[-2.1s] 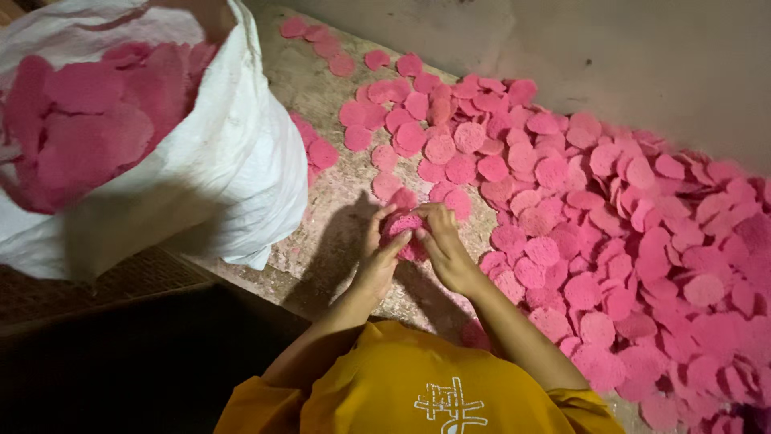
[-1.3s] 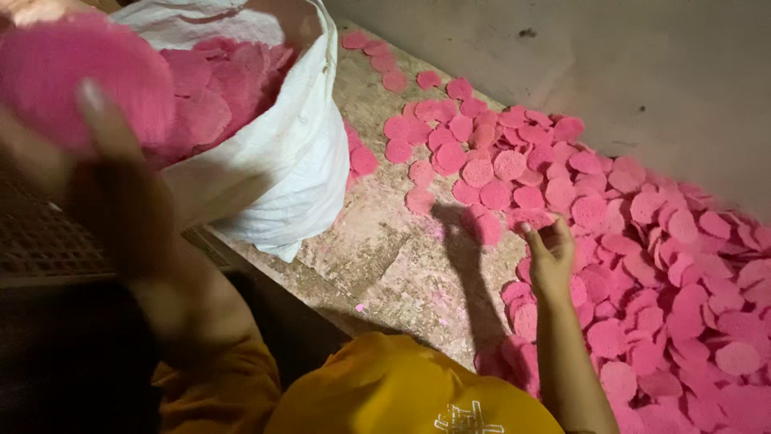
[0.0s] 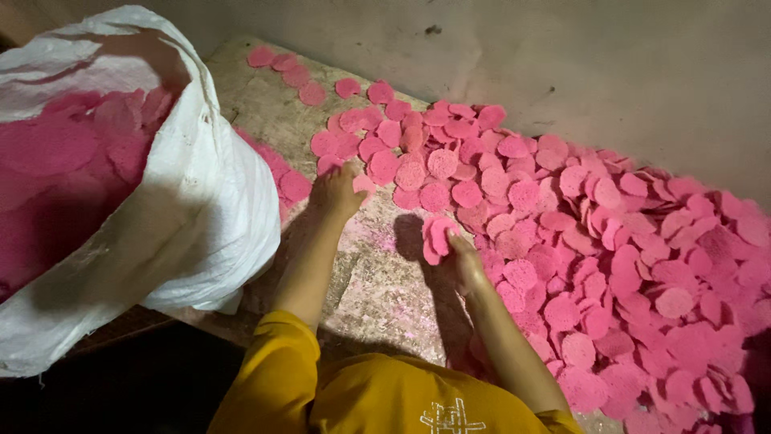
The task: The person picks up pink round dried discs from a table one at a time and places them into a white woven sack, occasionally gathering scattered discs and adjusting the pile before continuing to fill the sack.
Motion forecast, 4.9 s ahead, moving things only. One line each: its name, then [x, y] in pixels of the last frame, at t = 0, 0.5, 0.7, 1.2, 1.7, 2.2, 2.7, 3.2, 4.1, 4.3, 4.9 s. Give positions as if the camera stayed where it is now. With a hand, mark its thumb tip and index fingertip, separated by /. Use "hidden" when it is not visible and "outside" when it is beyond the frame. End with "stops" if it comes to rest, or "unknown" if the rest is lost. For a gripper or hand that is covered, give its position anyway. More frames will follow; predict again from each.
stack of pink discs: [437, 237] [379, 240] [255, 231] hidden hidden hidden hidden hidden hidden hidden hidden
stack of pink discs: hidden hidden hidden hidden [406, 285] [379, 259] [337, 238] hidden hidden hidden hidden
stack of pink discs: hidden hidden hidden hidden hidden hidden hidden hidden [373, 243] [360, 235] [217, 229]
left hand: [367, 190]/[351, 166] [385, 244]/[363, 215] [274, 252]/[235, 207] [152, 253]/[62, 228] [400, 267]/[409, 260] [367, 253]/[373, 235] [344, 258]/[325, 217] [87, 232]/[13, 209] [365, 235]/[368, 224] [352, 228]/[351, 213] [243, 254]/[242, 232]
right hand: [452, 228]/[437, 225] [420, 228]/[414, 219] [451, 202]/[480, 171] [455, 198]/[453, 181] [403, 280]/[400, 262] [451, 218]/[455, 206] [425, 248]/[440, 215] [443, 234]/[445, 217] [416, 208]/[406, 187] [419, 189]/[418, 172] [466, 233]/[461, 224]

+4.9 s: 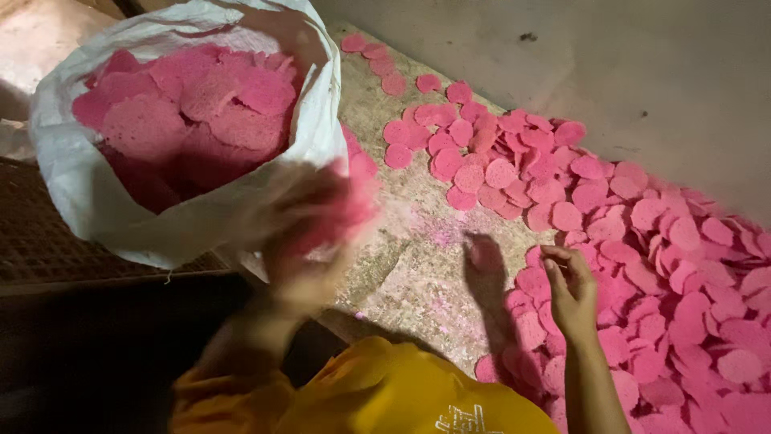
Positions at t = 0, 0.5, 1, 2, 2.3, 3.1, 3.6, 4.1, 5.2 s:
stack of pink discs: hidden hidden hidden [481, 203] [462, 226] hidden hidden hidden hidden
stack of pink discs: hidden hidden hidden [521, 244] [494, 271] hidden hidden hidden hidden
left hand: [350, 234]/[357, 214] [405, 234]/[411, 215] [474, 200]/[496, 180] [477, 208]/[475, 188] [459, 230]/[449, 211] [241, 143]/[145, 54] [450, 225]/[451, 191] [466, 225]/[475, 182] [456, 230]/[459, 223]
right hand: [547, 260]/[543, 250] [489, 269]/[496, 248] [526, 203]/[525, 185] [522, 250]/[519, 241] [500, 269]/[495, 252] [619, 289]/[630, 278] [525, 291]/[545, 251] [541, 274]/[542, 259] [490, 252]/[484, 244]

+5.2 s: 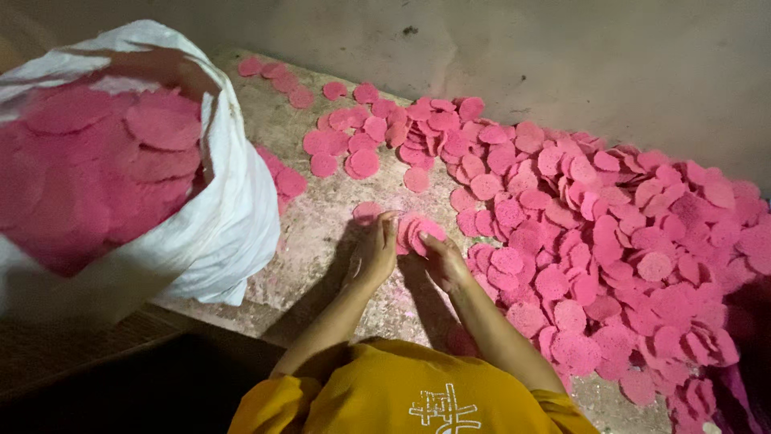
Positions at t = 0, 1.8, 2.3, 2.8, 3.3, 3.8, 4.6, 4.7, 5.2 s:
white woven sack: [139, 175] [121, 131] [220, 228] stops
large pile of pink discs: [596, 235] [596, 235] [596, 235] [596, 235] [635, 272] [615, 254] [597, 242] [598, 245] [579, 255]
left hand: [390, 222]/[392, 214] outside [78, 333]/[30, 298] [456, 396]/[490, 373] [480, 386]/[503, 384] [444, 288]/[452, 274] [585, 174]/[577, 154] [581, 184]/[575, 163] [531, 217]/[535, 192]
right hand: [425, 233]/[419, 228] outside [484, 199]/[509, 174] [634, 392]/[670, 404] [554, 315]/[576, 307] [633, 252]/[625, 246] [699, 187]/[717, 185] [685, 194]/[706, 188] [627, 217]/[639, 203]

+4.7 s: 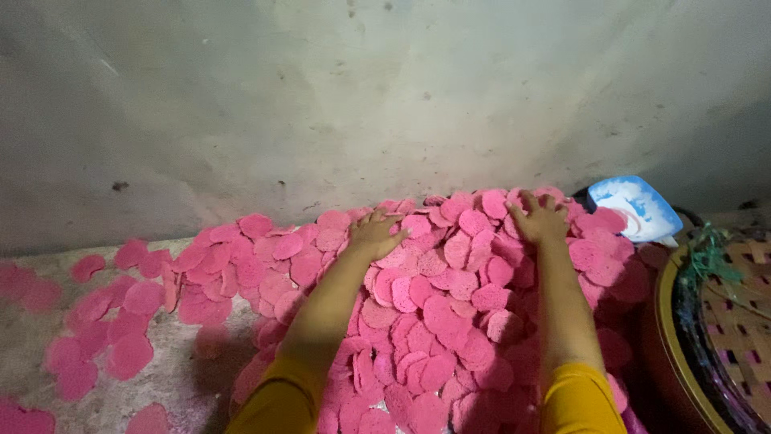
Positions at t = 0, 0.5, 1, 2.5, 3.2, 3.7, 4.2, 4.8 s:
large pile of pink discs: [440, 301] [416, 334] [351, 373] [281, 418] stops
stack of pink discs: hidden hidden hidden hidden [234, 409] [275, 398] [273, 380] [283, 350]
left hand: [409, 235]/[399, 212] [377, 290]/[374, 259] [300, 329]/[295, 294] outside/[164, 433] outside outside outside [219, 373]/[217, 362]
right hand: [504, 204]/[521, 189] [463, 250]/[471, 228] [348, 309]/[354, 279] outside/[213, 433] [246, 417]/[251, 421] [289, 407]/[295, 408] [283, 385]/[274, 375] [297, 362]/[292, 338]

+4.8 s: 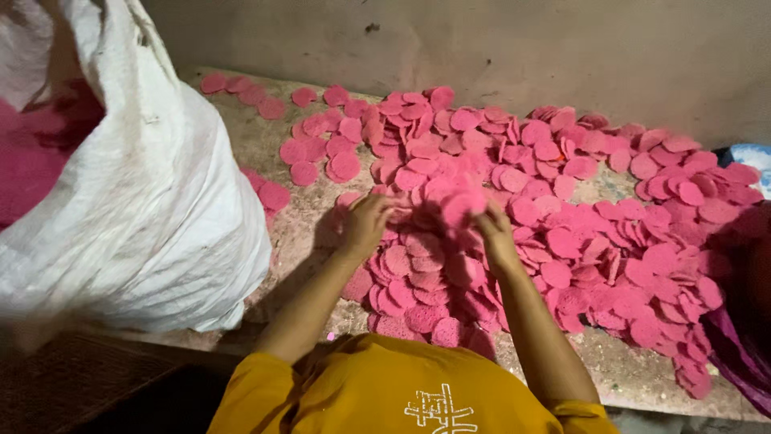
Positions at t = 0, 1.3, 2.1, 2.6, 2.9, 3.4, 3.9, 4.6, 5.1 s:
stack of pink discs: hidden hidden [387, 219] [405, 218] [233, 258] hidden hidden hidden hidden
stack of pink discs: hidden hidden hidden hidden hidden hidden [464, 219] [238, 249] hidden
right hand: [472, 212]/[466, 196] [454, 219]/[445, 183] [451, 222]/[449, 208] [430, 222]/[421, 208] [420, 241]/[415, 206] [418, 247]/[416, 224] [471, 219]/[473, 208] [406, 202]/[409, 165] [424, 194]/[426, 181]

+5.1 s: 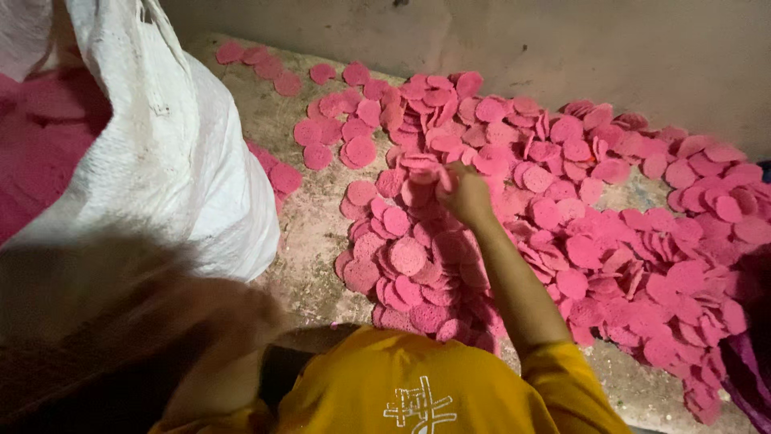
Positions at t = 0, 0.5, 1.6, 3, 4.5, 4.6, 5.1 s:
stack of pink discs: [443, 178] [465, 217] hidden hidden hidden hidden hidden
stack of pink discs: hidden hidden hidden hidden [453, 240] [453, 236] [348, 224]
left hand: [271, 272]/[204, 249] [412, 228]/[408, 211] [103, 270]/outside [400, 231]/[381, 198] [395, 215]/[383, 185] [387, 210]/[373, 186] [363, 242]/[321, 192]
right hand: [443, 187]/[446, 172] [464, 211]/[474, 189] [447, 258]/[446, 223] [423, 216]/[420, 192] [466, 235]/[451, 228] [468, 237]/[452, 223] [432, 228]/[437, 197]

